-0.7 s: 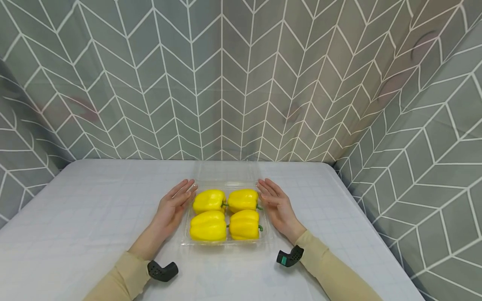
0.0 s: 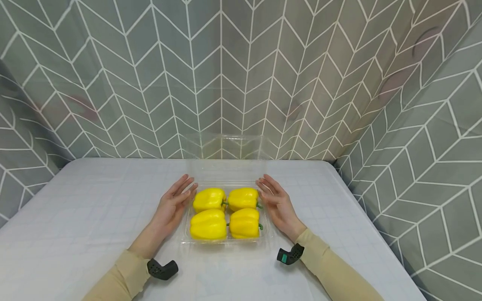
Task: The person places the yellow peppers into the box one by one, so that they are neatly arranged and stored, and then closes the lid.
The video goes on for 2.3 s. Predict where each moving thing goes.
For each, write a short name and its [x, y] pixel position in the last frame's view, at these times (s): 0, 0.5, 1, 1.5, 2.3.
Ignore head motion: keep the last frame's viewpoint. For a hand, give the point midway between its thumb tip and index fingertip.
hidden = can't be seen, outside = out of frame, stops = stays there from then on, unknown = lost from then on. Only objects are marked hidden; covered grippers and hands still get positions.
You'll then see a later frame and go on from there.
clear plastic clamshell box with hinged lid: [225, 203] [225, 209] [226, 212] stops
left hand: [185, 184] [185, 189] [182, 194] [181, 217] [181, 227]
right hand: [262, 185] [263, 190] [267, 196] [269, 216] [268, 222]

